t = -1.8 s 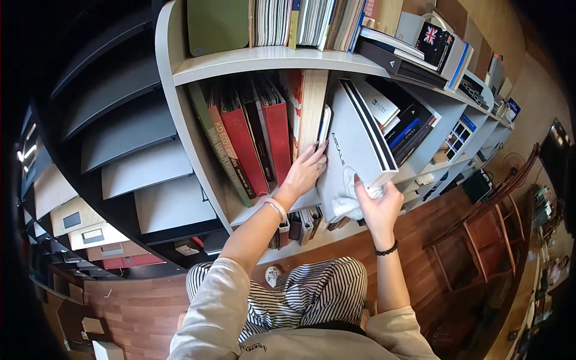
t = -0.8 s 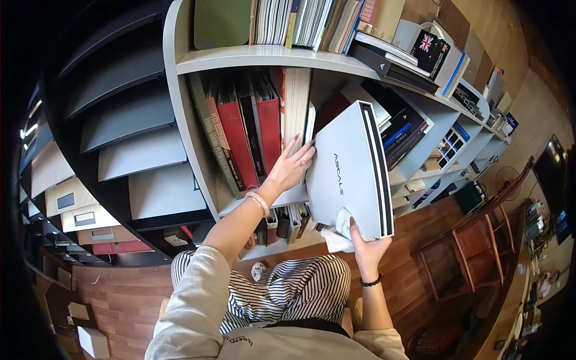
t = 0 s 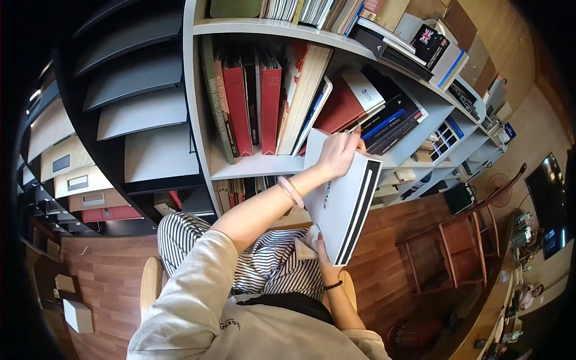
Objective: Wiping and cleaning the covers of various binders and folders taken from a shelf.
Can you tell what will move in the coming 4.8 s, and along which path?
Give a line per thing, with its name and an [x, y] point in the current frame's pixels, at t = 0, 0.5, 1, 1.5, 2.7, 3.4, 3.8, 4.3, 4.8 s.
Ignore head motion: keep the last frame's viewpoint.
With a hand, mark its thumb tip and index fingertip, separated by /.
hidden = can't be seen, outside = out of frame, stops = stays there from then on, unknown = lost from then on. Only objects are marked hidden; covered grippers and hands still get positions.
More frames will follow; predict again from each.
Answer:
white ASCALE binder: [340, 194] [330, 221] [395, 263] [395, 307] [401, 291] [401, 305] [407, 316] [420, 317] [412, 322]
light grey cleaning cloth: [311, 241] [326, 264] [406, 319] [422, 334] [433, 302] [469, 287] [481, 295] [430, 295] [428, 299]
left hand: [361, 134]/[358, 155] [306, 148]/[325, 170] [259, 181]/[340, 194] [333, 245]/[373, 232] [466, 284]/[439, 245] [457, 275]/[437, 238] [486, 269]/[449, 254] [506, 264]/[455, 259] [507, 272]/[464, 262]
right hand: [318, 242]/[328, 233] [345, 251]/[355, 241] [427, 308]/[456, 289] [445, 319]/[485, 280] [466, 290]/[474, 274] [461, 295]/[478, 284] [478, 301]/[491, 298] [420, 298]/[436, 301] [418, 301]/[435, 305]

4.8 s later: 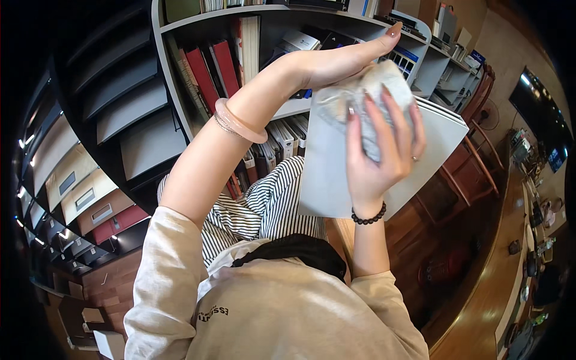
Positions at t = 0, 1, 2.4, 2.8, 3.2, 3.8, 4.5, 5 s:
white ASCALE binder: [378, 153] [384, 157] [367, 158] [364, 152] [364, 151] [363, 150] [371, 152] [367, 151]
light grey cleaning cloth: [362, 103] [333, 119] [364, 112] [443, 124] [431, 129] [355, 139] [318, 147] [308, 151]
left hand: [392, 31]/[398, 87] [410, 65]/[383, 82] [381, 83]/[374, 79] [379, 88]/[369, 81] [387, 94]/[368, 87] [387, 93]/[367, 89] [397, 97]/[373, 87] [398, 98]/[371, 87]
right hand: [360, 117]/[368, 101] [331, 128]/[335, 114] [363, 124]/[372, 121] [439, 131]/[448, 128] [412, 142]/[422, 135] [353, 157]/[354, 153] [319, 160]/[315, 155] [312, 171]/[305, 166]

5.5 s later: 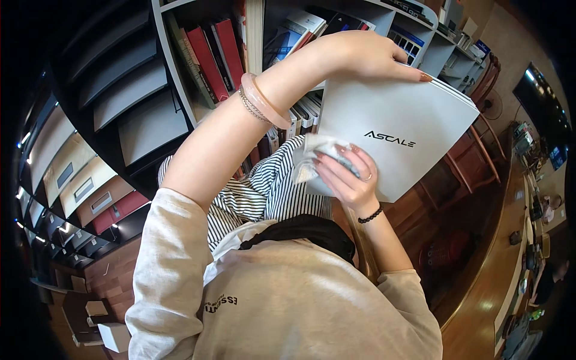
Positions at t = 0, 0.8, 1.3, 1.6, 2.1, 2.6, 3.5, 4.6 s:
white ASCALE binder: [391, 135] [387, 134] [378, 132] [389, 135] [386, 132] stops
light grey cleaning cloth: [320, 157] [352, 162] [343, 190] [363, 194] [400, 149] [357, 132] [402, 155] [410, 163]
left hand: [429, 84]/[396, 71] [424, 83]/[394, 70] [412, 69]/[382, 70] [426, 74]/[392, 70] [423, 81]/[392, 67] [408, 75]/[383, 62] stops
right hand: [324, 172]/[320, 169] [347, 179]/[348, 172] [347, 203]/[344, 197] [366, 203]/[364, 198] [400, 158]/[404, 154] [356, 150]/[369, 132] [378, 171]/[395, 155] [398, 159]/[422, 135]

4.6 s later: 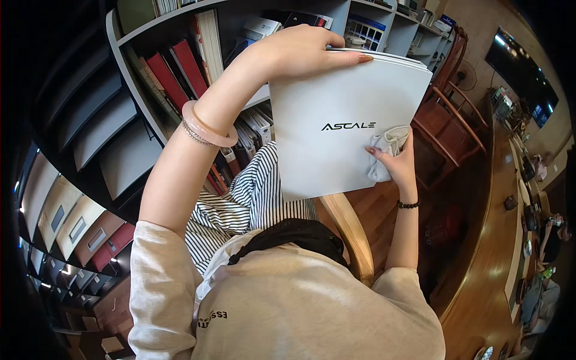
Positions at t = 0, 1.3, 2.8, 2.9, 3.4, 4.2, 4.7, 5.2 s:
light grey cleaning cloth: [386, 150] [391, 160] [383, 159] [392, 144] [415, 111] [392, 163] [376, 188] [451, 128]
right hand: [373, 148]/[394, 119] [382, 150]/[391, 133] [394, 131]/[411, 114] [406, 115]/[420, 99] [439, 78]/[433, 66] [419, 142]/[410, 131] [400, 165]/[393, 157] [466, 125]/[458, 113]

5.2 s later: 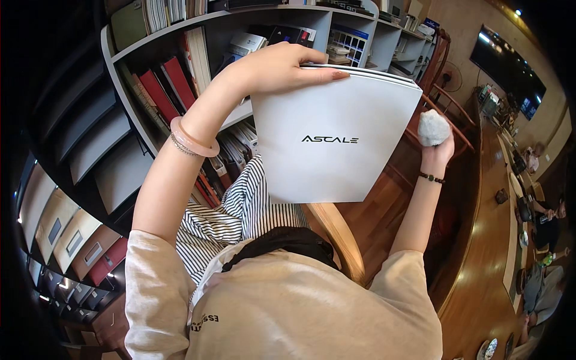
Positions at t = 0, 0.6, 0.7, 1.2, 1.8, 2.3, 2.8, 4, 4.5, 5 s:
white ASCALE binder: [330, 135] [334, 137] [333, 137] [333, 135] [343, 140] [344, 142] [323, 133] [313, 137] [310, 150] [319, 142]
light grey cleaning cloth: [433, 129] [429, 107] [427, 104] [401, 129] [451, 116] [421, 82] [421, 63] [330, 58] [265, 75] [295, 72]
left hand: [336, 77]/[323, 70] [343, 78]/[326, 76] [342, 79]/[325, 77] [330, 60]/[310, 52] [329, 133]/[296, 99] [339, 145]/[298, 117] [310, 127]/[271, 104] [310, 128]/[269, 105] [312, 129]/[267, 107] [323, 126]/[275, 103]
right hand: [448, 124]/[439, 113] [446, 88]/[441, 81] [445, 82]/[436, 73] [394, 105]/[400, 93] [476, 99]/[470, 96] [415, 71]/[421, 66] [429, 67]/[423, 54] [358, 65]/[330, 64] [302, 80]/[259, 87] [306, 101]/[284, 79]

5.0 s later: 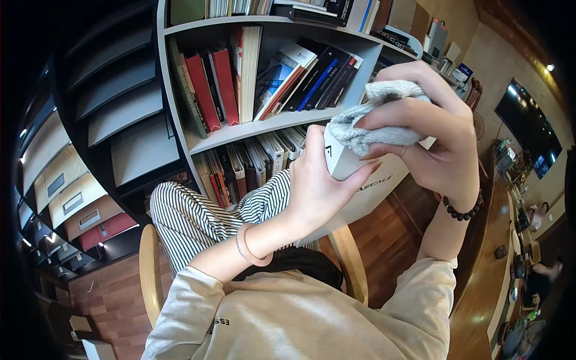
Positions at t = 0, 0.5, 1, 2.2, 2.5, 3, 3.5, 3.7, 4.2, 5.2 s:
white ASCALE binder: [369, 180] [369, 169] [375, 167] [370, 168] [369, 162] [384, 166] [373, 172] [382, 178] [357, 206] [364, 157]
light grey cleaning cloth: [378, 117] [407, 108] [440, 112] [387, 106] [389, 103] [427, 124] [468, 164] [467, 159] [430, 165] hidden
left hand: [376, 166]/[337, 133] [369, 163]/[333, 132] [374, 163]/[340, 131] [371, 161]/[340, 127] [379, 179]/[354, 127] [400, 234]/[411, 165] [414, 239]/[433, 187] [408, 228]/[424, 172] [376, 215]/[396, 98] [427, 169]/[390, 106]
right hand: [377, 144]/[370, 121] [414, 120]/[410, 112] [439, 119]/[439, 112] [386, 102]/[389, 86] [401, 93]/[385, 86] [456, 117]/[415, 108] [483, 156]/[456, 155] [473, 165]/[453, 157] [439, 162]/[414, 156] [393, 179]/[410, 150]

